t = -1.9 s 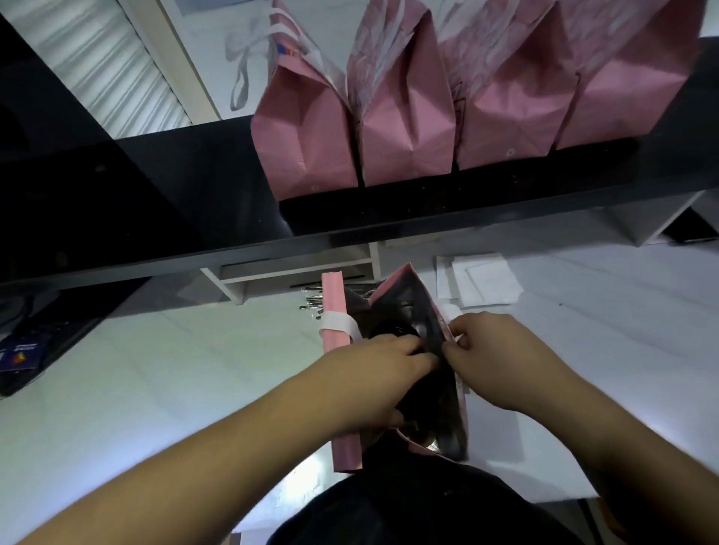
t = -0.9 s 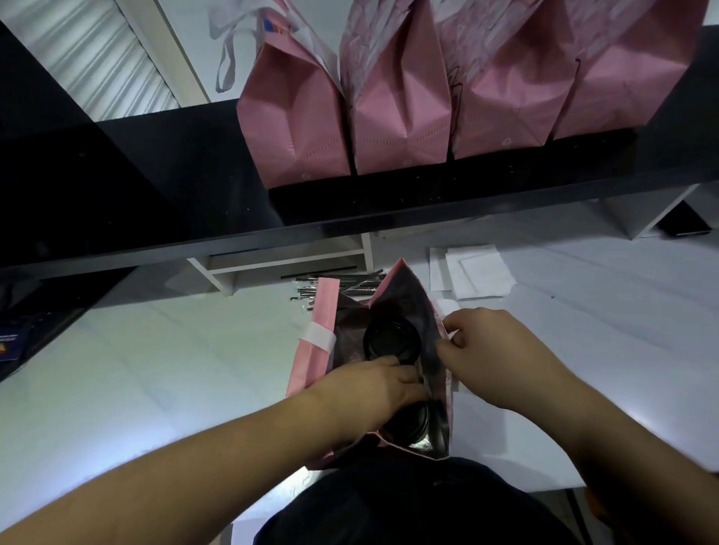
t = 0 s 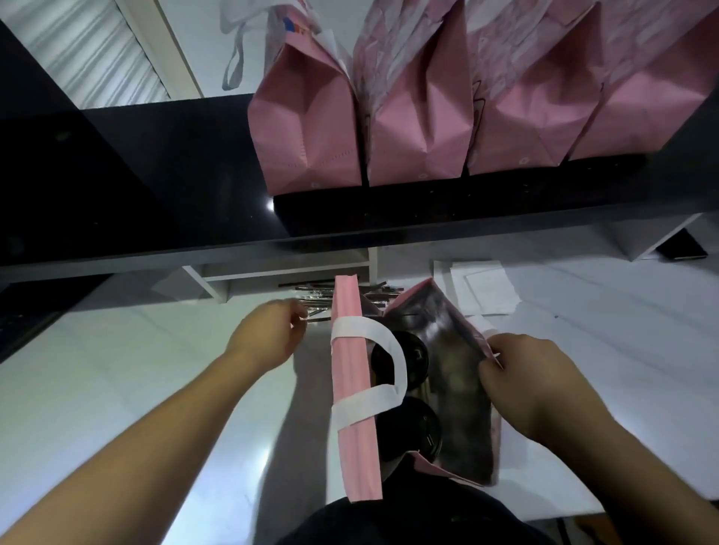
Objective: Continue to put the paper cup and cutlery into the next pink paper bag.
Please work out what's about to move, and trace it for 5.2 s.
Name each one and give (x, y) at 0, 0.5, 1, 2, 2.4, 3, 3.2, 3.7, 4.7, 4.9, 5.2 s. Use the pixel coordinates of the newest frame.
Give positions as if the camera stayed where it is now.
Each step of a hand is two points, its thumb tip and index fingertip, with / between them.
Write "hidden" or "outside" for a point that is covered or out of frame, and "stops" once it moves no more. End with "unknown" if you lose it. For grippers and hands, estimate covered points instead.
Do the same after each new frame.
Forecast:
pink paper bag with white handles: (413, 388) (423, 378) (422, 379) (417, 377) (428, 390) (420, 389) (418, 390) (399, 386) (428, 383) (425, 375) (424, 367)
wrapped straws: hidden (334, 318) (336, 322) (408, 320) hidden hidden hidden hidden hidden hidden hidden
white paper napkin: (491, 289) (491, 289) (491, 289) (491, 289) (491, 289) (491, 289) (491, 289) (491, 289) (491, 289) (491, 289) (477, 285)
left hand: (296, 319)/(302, 316) (305, 322)/(316, 314) (315, 321)/(318, 323) (367, 380)/(378, 371) (436, 384)/(425, 378) (399, 371)/(368, 343) (404, 433)/(351, 406) (328, 376)/(321, 397) (364, 294)/(380, 300) (363, 298)/(377, 304) (364, 302)/(377, 306)
right hand: (487, 353)/(486, 374) (485, 348)/(480, 364) (485, 351)/(480, 363) (479, 354)/(483, 376) (482, 357)/(493, 374) (473, 347)/(479, 351) (455, 332)/(466, 305) (458, 299)/(458, 294) (505, 309)/(500, 300) (478, 295)/(487, 287) (474, 304)/(482, 291)

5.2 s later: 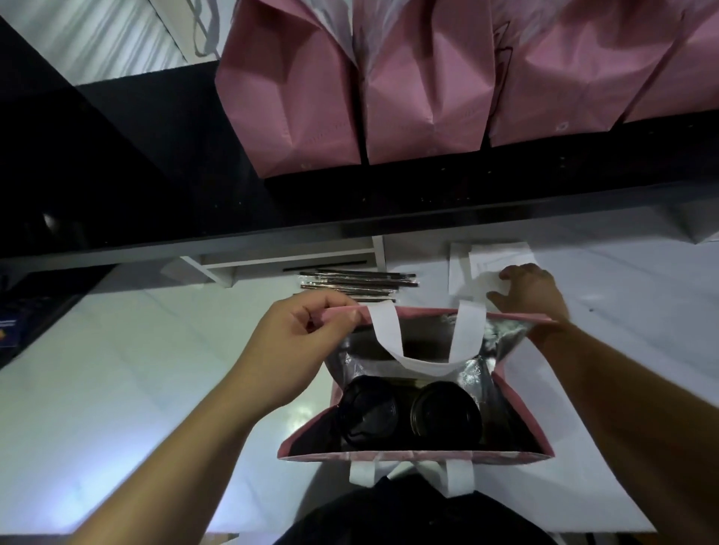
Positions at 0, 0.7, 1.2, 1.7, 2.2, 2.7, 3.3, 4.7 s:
pink paper bag with white handles: (416, 388) (415, 387) (413, 406) (383, 405) (390, 400) (415, 418) (416, 430) (418, 427)
white paper napkin: (498, 273) (535, 263) (404, 441) (378, 394) (369, 440) (388, 444) hidden hidden
left hand: (351, 309)/(365, 316) (347, 307)/(358, 309) (339, 299)/(352, 305) (341, 299)/(352, 308) (346, 304)/(354, 315) (321, 311)/(340, 306) (327, 419)/(348, 396) (371, 362)/(371, 330)
right hand: (493, 295)/(505, 280) (562, 251)/(551, 258) (449, 383)/(434, 368) (423, 384)/(401, 372) (396, 417)/(398, 423) (505, 541)/(501, 410) (486, 423)/(472, 411) (484, 393)/(494, 363)

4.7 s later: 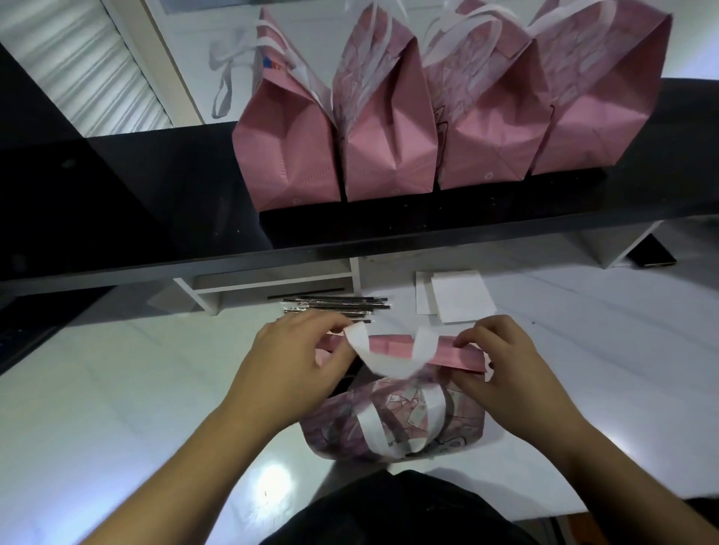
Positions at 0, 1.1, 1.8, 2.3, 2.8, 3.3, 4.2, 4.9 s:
pink paper bag with white handles: (395, 399) (393, 395) (392, 400) (396, 400) (392, 399) (387, 402) (641, 336) outside
left hand: (357, 337)/(355, 319) (322, 376)/(330, 370) (377, 358)/(381, 349) (392, 351)/(372, 354) (321, 365)/(329, 353) (327, 347)/(337, 340) (521, 356)/(506, 317) outside
right hand: (447, 373)/(453, 348) (456, 373)/(458, 364) (390, 355)/(388, 342) (442, 361)/(441, 362) (467, 365)/(459, 362) (434, 383)/(422, 366) outside outside

